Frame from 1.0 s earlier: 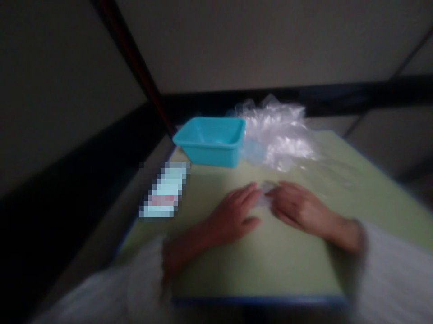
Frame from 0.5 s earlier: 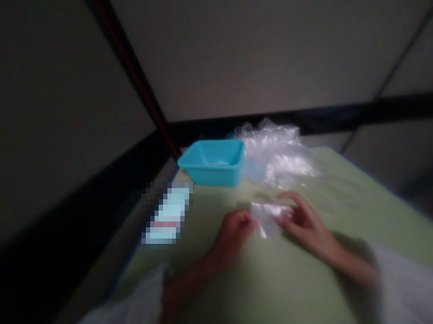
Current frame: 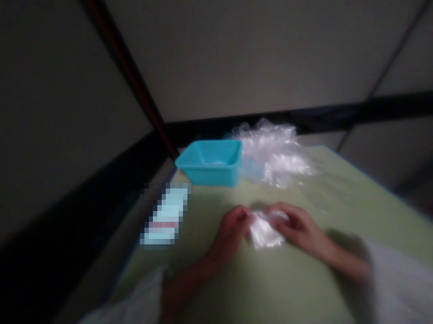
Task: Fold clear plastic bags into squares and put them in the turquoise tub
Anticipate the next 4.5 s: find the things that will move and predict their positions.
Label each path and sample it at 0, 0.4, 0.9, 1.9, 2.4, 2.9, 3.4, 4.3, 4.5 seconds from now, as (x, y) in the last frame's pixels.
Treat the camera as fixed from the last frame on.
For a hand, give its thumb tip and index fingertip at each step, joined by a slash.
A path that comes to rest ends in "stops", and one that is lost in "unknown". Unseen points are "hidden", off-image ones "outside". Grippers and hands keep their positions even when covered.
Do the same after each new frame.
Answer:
folded clear plastic bag: (266, 229) (266, 229) (265, 230) (267, 222) (268, 221) (267, 221) (267, 218) stops
left hand: (256, 217)/(252, 223) (253, 216)/(248, 228) (253, 215)/(249, 227) (262, 231)/(265, 220) (263, 232)/(266, 216) (262, 235)/(264, 216) (263, 232)/(263, 212) (203, 176)/(202, 173) (203, 173)/(203, 171)
right hand: (271, 224)/(265, 218) (272, 222)/(266, 206) (270, 225)/(259, 215) (272, 227)/(261, 207) (271, 227)/(262, 205) (278, 209)/(266, 203) (272, 217)/(264, 206) (275, 212)/(268, 204) (276, 213)/(269, 205)

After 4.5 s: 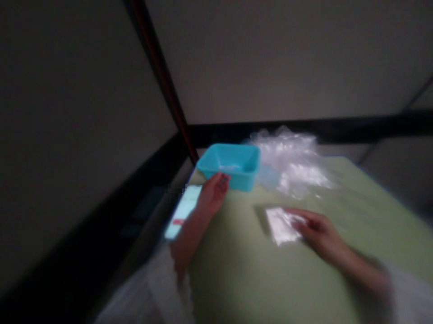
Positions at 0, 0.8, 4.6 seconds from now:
folded clear plastic bag: (284, 225) (291, 231) (256, 191)
turquoise plastic tub: (230, 166) (233, 167) (263, 188)
left hand: (220, 175)/(221, 174) (227, 185)/(223, 184) (239, 195)/(240, 193)
right hand: (291, 222)/(284, 213) (295, 226)/(289, 216) (268, 193)/(257, 198)

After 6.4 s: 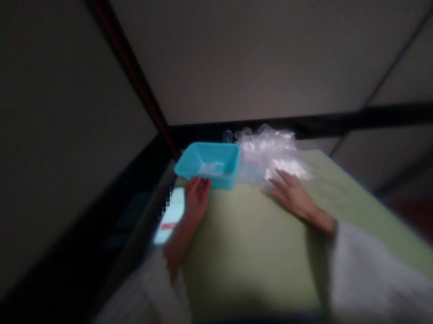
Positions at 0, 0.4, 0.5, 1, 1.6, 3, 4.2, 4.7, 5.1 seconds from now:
unfolded clear plastic bag: (298, 179) (298, 177) (298, 178) (291, 176) (266, 217) (263, 248) (268, 257) stops
left hand: (201, 177)/(196, 181) (203, 178)/(200, 181) (206, 182)/(203, 182) (232, 199)/(229, 197) (236, 202)/(236, 202) (257, 238)/(260, 212) (264, 254)/(263, 216) (263, 251)/(258, 214) (262, 251)/(257, 215)
right hand: (272, 193)/(269, 181) (264, 189)/(265, 172) (269, 187)/(269, 172) (277, 189)/(278, 182) (252, 285)/(240, 245) (266, 209)/(257, 201) (256, 214)/(254, 206) (263, 219)/(259, 196) (276, 228)/(256, 202)

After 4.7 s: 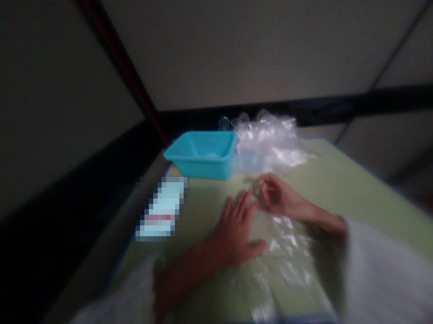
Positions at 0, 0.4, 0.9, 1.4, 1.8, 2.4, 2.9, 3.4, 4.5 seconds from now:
unfolded clear plastic bag: (272, 253) (271, 251) (273, 241) (261, 242) (259, 241) (256, 230) (259, 231) stops
left hand: (264, 247)/(257, 206) (263, 247)/(256, 207) (261, 239)/(255, 204) (256, 223)/(253, 199) (250, 226)/(250, 199) (233, 210)/(228, 189) (257, 237)/(259, 207) (260, 245)/(258, 206) (240, 220)/(237, 191)
right hand: (262, 210)/(258, 185) (278, 220)/(255, 191) (295, 169)/(294, 156) (252, 222)/(246, 196) (262, 215)/(259, 189) (270, 203)/(265, 182) (255, 228)/(251, 199) (278, 228)/(272, 195) (283, 300)/(258, 211)

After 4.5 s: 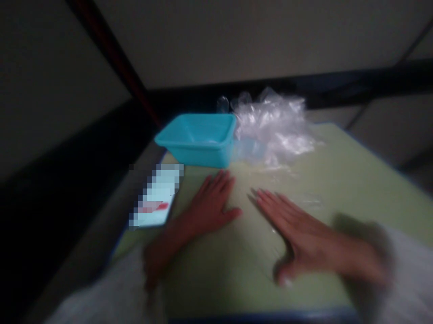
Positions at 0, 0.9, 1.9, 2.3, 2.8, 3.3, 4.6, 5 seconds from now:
left hand: (239, 209)/(236, 180) (256, 225)/(244, 192) (251, 209)/(248, 183) (246, 208)/(247, 184) (244, 209)/(243, 183) (244, 213)/(243, 184) (285, 200)/(276, 178) (252, 199)/(252, 180)
right hand: (279, 289)/(257, 201) (278, 287)/(259, 202) (272, 204)/(270, 171) (273, 205)/(271, 173) (278, 202)/(277, 171) (286, 188)/(275, 177) (284, 199)/(276, 174) (285, 198)/(277, 173)

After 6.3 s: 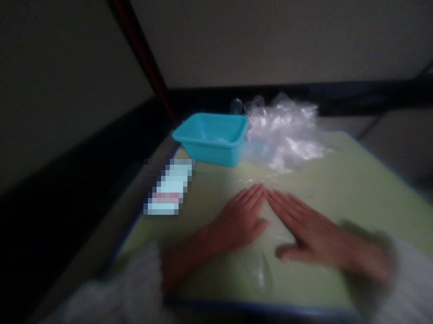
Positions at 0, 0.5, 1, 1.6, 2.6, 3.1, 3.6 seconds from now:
left hand: (268, 224)/(267, 195) (250, 208)/(250, 185) (227, 176)/(231, 171) (223, 175)/(226, 178) (225, 177)/(227, 180) stops
right hand: (280, 260)/(272, 200) (284, 262)/(272, 203) (288, 220)/(275, 189) (293, 187)/(288, 182) (294, 188)/(289, 181) (295, 189)/(290, 185) (298, 185)/(300, 179)

